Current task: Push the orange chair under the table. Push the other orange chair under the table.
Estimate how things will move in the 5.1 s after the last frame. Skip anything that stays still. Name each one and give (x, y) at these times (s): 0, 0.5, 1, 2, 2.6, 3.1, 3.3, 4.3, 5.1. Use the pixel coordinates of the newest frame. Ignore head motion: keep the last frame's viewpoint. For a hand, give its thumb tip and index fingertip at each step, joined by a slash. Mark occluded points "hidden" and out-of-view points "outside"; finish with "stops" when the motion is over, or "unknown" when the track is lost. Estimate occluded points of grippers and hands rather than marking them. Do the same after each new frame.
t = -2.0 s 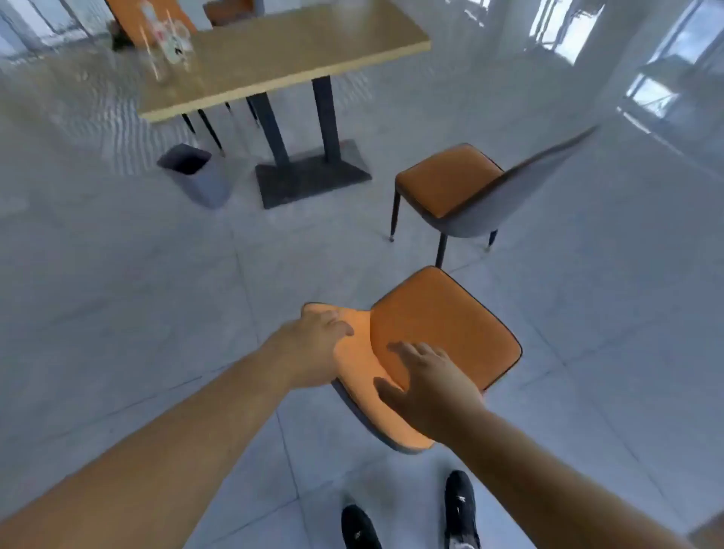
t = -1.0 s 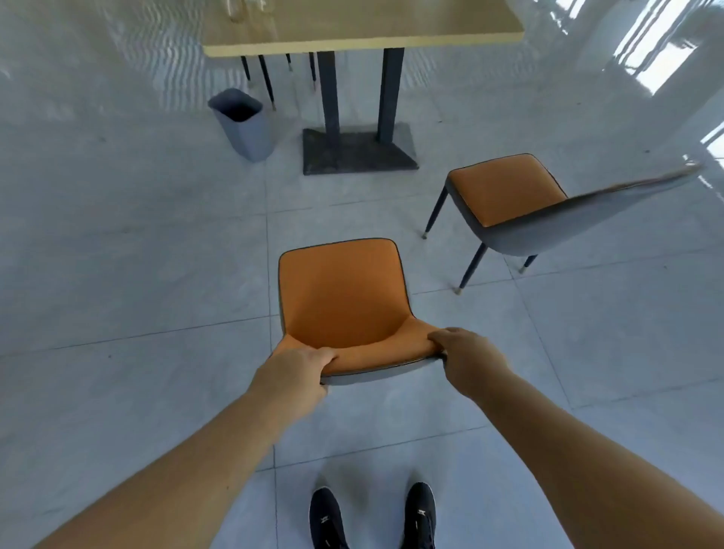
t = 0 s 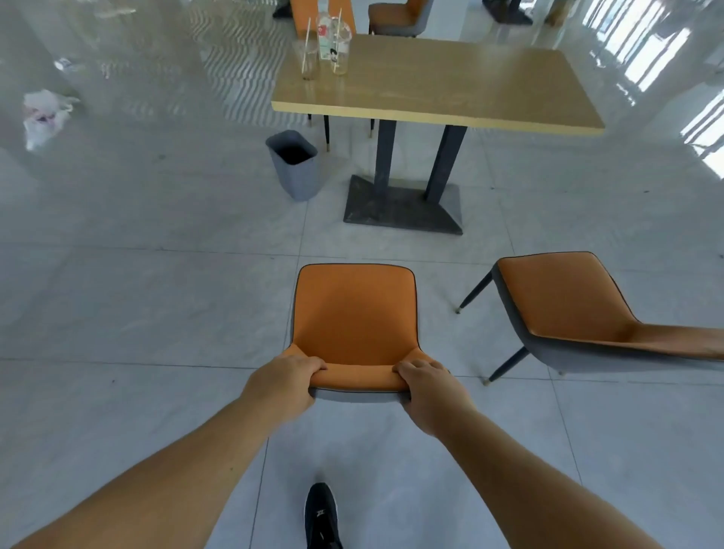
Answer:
orange chair with grey back: (355, 333) (364, 270) (370, 222) (387, 203) stops
orange chair with grey back: (583, 317) (583, 317) (583, 317) (583, 317) (583, 317) (596, 312) (607, 312) (595, 303) (533, 206)
left hand: (314, 388)/(330, 364) (332, 269)/(344, 256) (345, 194)/(355, 185) (571, 118)/(552, 106) outside outside outside (708, 337)/(687, 315) (571, 211)/(562, 196)
right hand: (397, 390)/(394, 376) (397, 276)/(395, 267) (403, 199)/(401, 195) (583, 122)/(608, 111) outside outside outside outside/(714, 311) (615, 212)/(596, 204)

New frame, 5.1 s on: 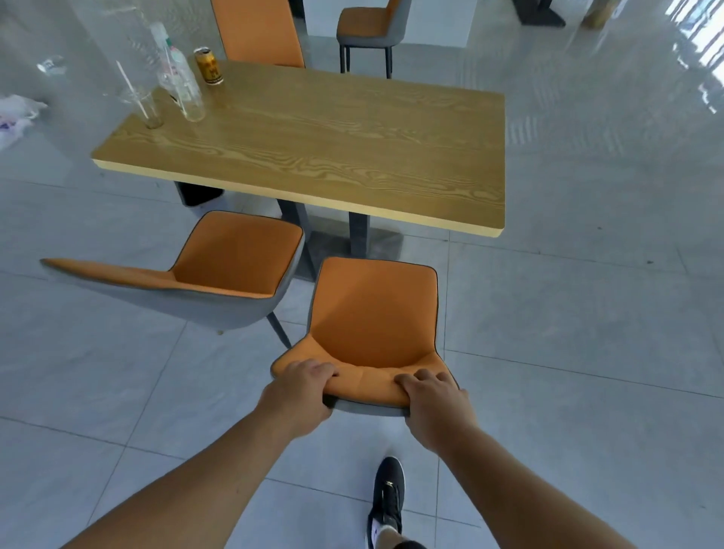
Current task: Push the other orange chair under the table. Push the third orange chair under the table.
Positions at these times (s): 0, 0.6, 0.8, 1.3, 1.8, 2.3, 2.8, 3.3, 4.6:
orange chair with grey back: (215, 272) (215, 272) (215, 272) (205, 269) (207, 268) (248, 230) stops
orange chair with grey back: (371, 334) (361, 298) (359, 295) (349, 294) (343, 296) (356, 263) stops
left hand: (333, 399)/(338, 366) (323, 343)/(330, 315) (250, 314)/(255, 297) (140, 308)/(153, 294) (183, 306)/(189, 293) outside outside outside outside
right hand: (410, 406)/(399, 380) (374, 356)/(381, 335) (312, 338)/(319, 323) (290, 326)/(289, 325) (257, 330)/(264, 320) outside unknown

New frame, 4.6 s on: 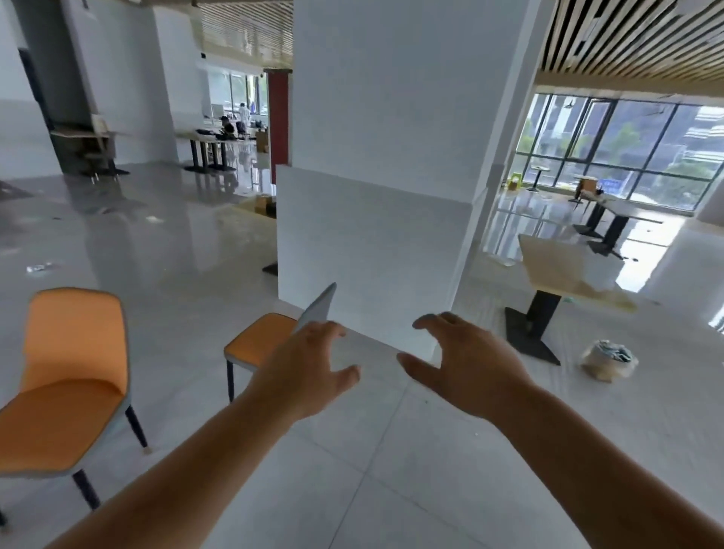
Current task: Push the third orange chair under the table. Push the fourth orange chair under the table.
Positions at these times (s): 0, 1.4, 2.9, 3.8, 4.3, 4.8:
orange chair with grey back: (271, 337) (282, 338) (210, 523) outside outside outside
left hand: (362, 365)/(345, 327) (323, 302)/(312, 303) (276, 407)/(265, 416) (138, 499)/(111, 531) (53, 322)/(14, 343) (100, 265)/(73, 277)
right hand: (397, 354)/(412, 322) (332, 286)/(321, 279) (239, 381)/(232, 394) (98, 465)/(76, 485) (58, 315)/(28, 318) (98, 257)/(81, 256)

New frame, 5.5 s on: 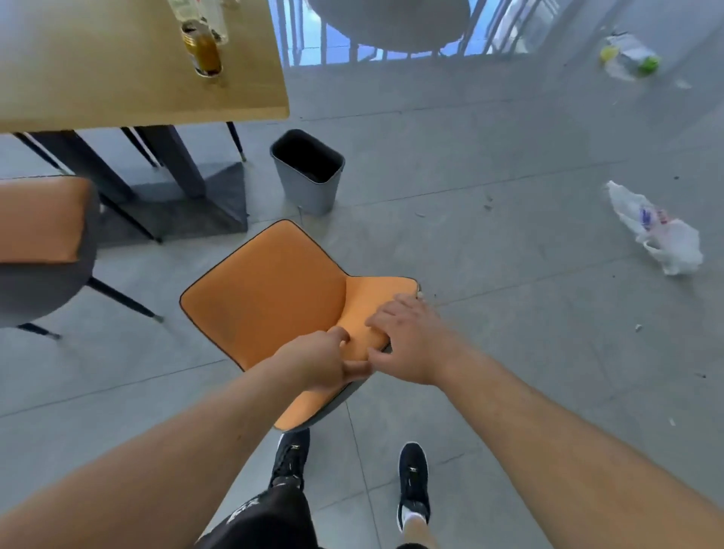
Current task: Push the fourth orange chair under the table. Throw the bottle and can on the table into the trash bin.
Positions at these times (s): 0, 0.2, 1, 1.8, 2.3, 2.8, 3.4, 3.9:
orange chair with grey back: (43, 243) (43, 243) (43, 243) (43, 243) outside outside outside outside
orange chair with grey back: (294, 311) (295, 308) (222, 262) (186, 203) (179, 207) (175, 209) (139, 214) (163, 221)
left hand: (379, 368)/(344, 340) (380, 387)/(345, 352) (169, 318)/(175, 294) (113, 223)/(119, 201) outside outside outside outside
right hand: (368, 349)/(367, 323) (356, 365)/(362, 330) (229, 294)/(223, 283) (175, 204)/(167, 198) (45, 242)/(51, 232) (53, 234)/(50, 240) outside outside

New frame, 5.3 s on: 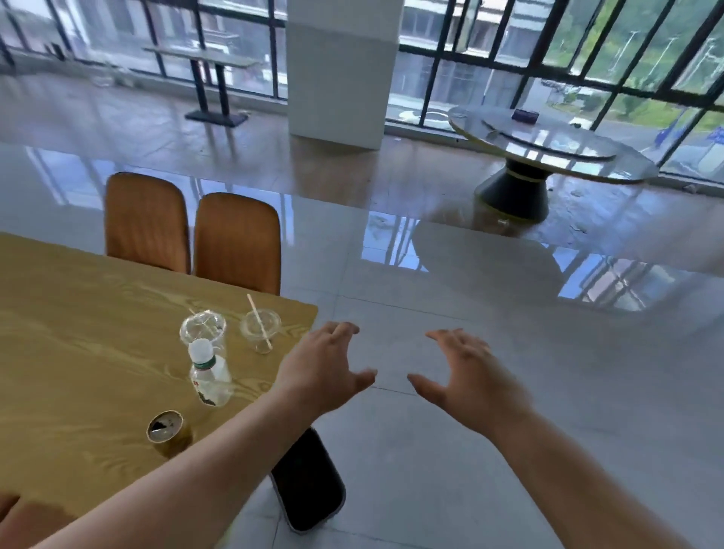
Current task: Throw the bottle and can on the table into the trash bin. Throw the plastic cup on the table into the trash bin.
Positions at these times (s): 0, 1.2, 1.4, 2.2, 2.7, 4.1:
gold drink can: (170, 434) (170, 429) (180, 436) (327, 401) (330, 449) hidden
clear plastic bottle with white cap: (208, 374) (205, 372) (207, 373) (325, 333) (318, 395) hidden
left hand: (377, 366)/(355, 324) (191, 421)/(147, 428) (202, 426)/(161, 435) (346, 379)/(312, 405) (342, 430)/(323, 451) (226, 310)/(176, 330)
right hand: (412, 374)/(430, 332) (203, 380)/(200, 350) (200, 377)/(195, 364) (334, 336)/(321, 323) (324, 397)/(312, 387) (277, 326)/(239, 308)

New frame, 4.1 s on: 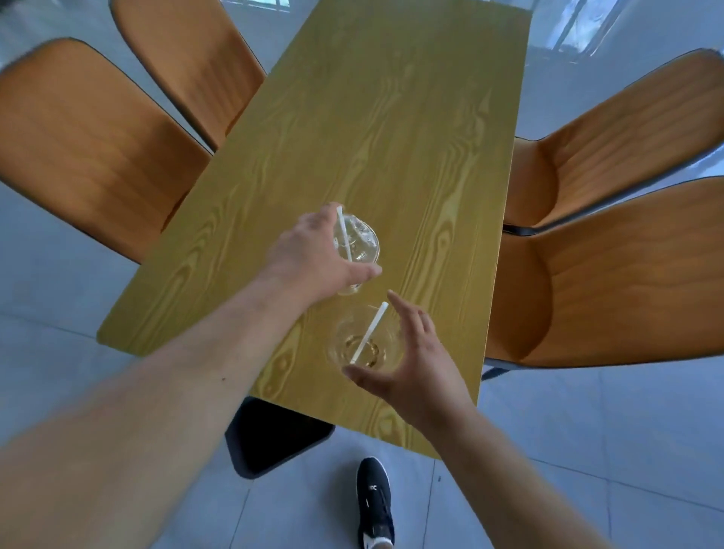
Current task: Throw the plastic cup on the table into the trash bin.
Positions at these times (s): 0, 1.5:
clear lidded plastic cup with straw: (353, 249) (206, 437)
clear plastic cup with white straw: (366, 342) (272, 429)
left hand: (381, 269)/(336, 206) (223, 466)/(186, 421)
right hand: (345, 371)/(391, 290) (237, 465)/(287, 396)

